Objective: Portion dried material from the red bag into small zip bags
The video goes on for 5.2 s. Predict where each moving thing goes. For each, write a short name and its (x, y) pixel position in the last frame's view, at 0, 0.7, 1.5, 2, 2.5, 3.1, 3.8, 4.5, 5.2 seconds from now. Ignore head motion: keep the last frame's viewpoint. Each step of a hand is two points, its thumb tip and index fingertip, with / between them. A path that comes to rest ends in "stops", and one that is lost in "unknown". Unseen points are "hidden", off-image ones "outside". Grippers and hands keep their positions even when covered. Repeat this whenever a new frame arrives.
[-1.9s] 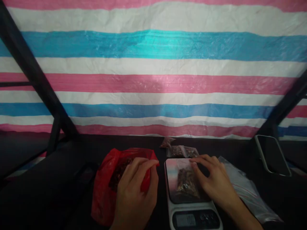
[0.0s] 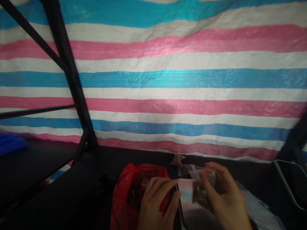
small zip bag of dried material: (201, 188) (212, 181) stops
small clear zip bag: hidden hidden (233, 189) (174, 208) (124, 203) (128, 207) (122, 206) (142, 187) (133, 189)
red plastic bag of dried material: (137, 194) (138, 195) (141, 191) (137, 195) (137, 195) (150, 201) (146, 198) stops
small clear scoop cup: (146, 181) (146, 181) (146, 181) (146, 181) (145, 185) (146, 191) (148, 198) (156, 176) (161, 175)
left hand: (174, 189)/(179, 183) (141, 187)/(147, 177) (146, 188)/(153, 185) unknown
right hand: (201, 172)/(205, 166) (167, 183)/(161, 179) (235, 196)/(236, 202) (178, 219)/(174, 210) (148, 190)/(144, 185) (166, 210)/(154, 207) (154, 207)/(143, 190) (161, 184)/(152, 171) (172, 185)/(154, 171)

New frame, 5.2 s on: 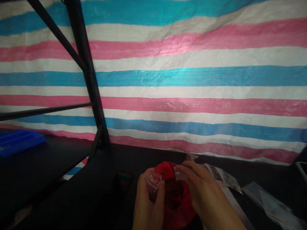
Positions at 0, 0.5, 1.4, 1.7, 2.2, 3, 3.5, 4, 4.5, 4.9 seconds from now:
small clear zip bag: (153, 185) (149, 185) (147, 180) (153, 184) (160, 187) (153, 183) (153, 182) (149, 178) (147, 179) (160, 187)
small clear scoop cup: (180, 173) (170, 187) (169, 189) (172, 175) (167, 175) hidden hidden hidden (172, 187) (172, 179)
left hand: (160, 179)/(153, 169) (155, 184)/(155, 179) (157, 175)/(152, 170) (158, 180)/(158, 174) (166, 181)/(165, 172) (159, 185)/(159, 182) (160, 183)/(158, 181) (159, 178)/(156, 176) (154, 174)/(150, 170) (163, 183)/(164, 177)
right hand: (193, 184)/(172, 169) (180, 195)/(165, 184) (177, 197)/(165, 183) (177, 183)/(167, 172) (181, 182)/(161, 169) (190, 197)/(174, 182) (185, 197)/(170, 187) (180, 200)/(166, 195) (178, 191)/(171, 184) (179, 184)/(170, 176)

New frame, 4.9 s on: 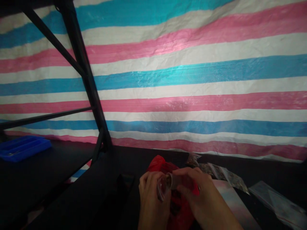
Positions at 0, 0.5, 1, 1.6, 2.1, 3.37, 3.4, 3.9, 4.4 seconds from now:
small clear zip bag: (162, 188) (159, 188) (150, 207) (142, 202) (146, 197) (102, 193) (100, 193) (94, 198) (93, 197)
small clear scoop cup: (173, 181) (176, 171) (169, 182) (161, 194) (169, 180) (175, 182) stops
left hand: (165, 184)/(166, 178) (165, 178)/(163, 175) (156, 201)/(150, 201) (152, 208)/(149, 198) (155, 187)/(151, 189) (112, 185)/(110, 182) (109, 186)/(108, 183) (104, 189)/(107, 187) (101, 189)/(105, 187)
right hand: (181, 185)/(171, 177) (186, 176)/(170, 170) (185, 209)/(168, 200) (171, 201)/(159, 189) (172, 185)/(163, 179) (135, 216)/(126, 209) (133, 217)/(125, 210) (133, 201)/(129, 196) (135, 203)/(131, 196)

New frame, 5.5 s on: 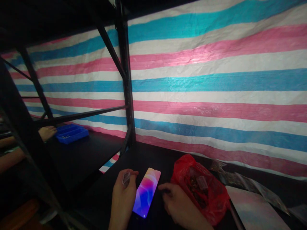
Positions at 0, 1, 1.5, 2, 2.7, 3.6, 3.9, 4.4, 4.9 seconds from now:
small clear zip bag: (126, 179) (184, 213) (207, 210) (182, 197) (179, 194) (181, 188) (181, 185) (191, 184) (192, 186)
red plastic bag of dried material: (199, 189) (197, 189) (193, 186) (194, 188) (198, 186) (204, 183) (211, 182) stops
small clear scoop cup: (202, 183) (202, 183) hidden hidden hidden (196, 183) (200, 177) (203, 176) (204, 176)
left hand: (135, 172)/(134, 172) (183, 193)/(188, 197) (207, 212)/(203, 194) (187, 195)/(181, 190) (189, 200)/(186, 191) unknown
right hand: (163, 194)/(155, 189) (206, 174)/(209, 181) (201, 178)/(198, 176) (207, 195)/(192, 180) unknown

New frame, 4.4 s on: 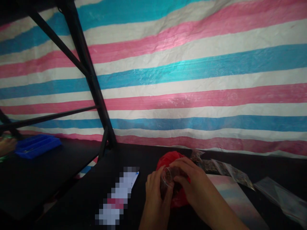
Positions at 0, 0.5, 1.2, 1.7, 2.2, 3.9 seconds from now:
small clear zip bag: (166, 181) (167, 182) (162, 180) (232, 194) (229, 198) (227, 198)
left hand: (168, 180)/(166, 168) (167, 183)/(165, 167) (163, 180)/(153, 160) (193, 201)/(182, 175) unknown
right hand: (178, 177)/(167, 176) (178, 176)/(165, 175) (170, 183)/(165, 184) (229, 170)/(230, 182) (239, 169)/(235, 174) (222, 185)/(225, 180)

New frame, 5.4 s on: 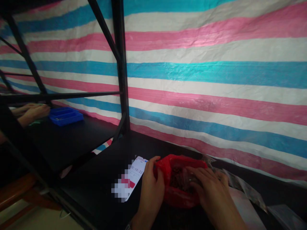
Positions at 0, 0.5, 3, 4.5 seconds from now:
small clear zip bag: (189, 179) (196, 177) (243, 186) (222, 182)
red plastic bag of dried material: (180, 181) (180, 180) (191, 177) (191, 177)
left hand: (160, 166)/(160, 158) (161, 165)/(160, 157) (229, 197)/(221, 179) (219, 173)/(214, 173)
right hand: (197, 178)/(184, 168) (198, 178)/(191, 163) (236, 181)/(234, 162) (227, 175)/(220, 179)

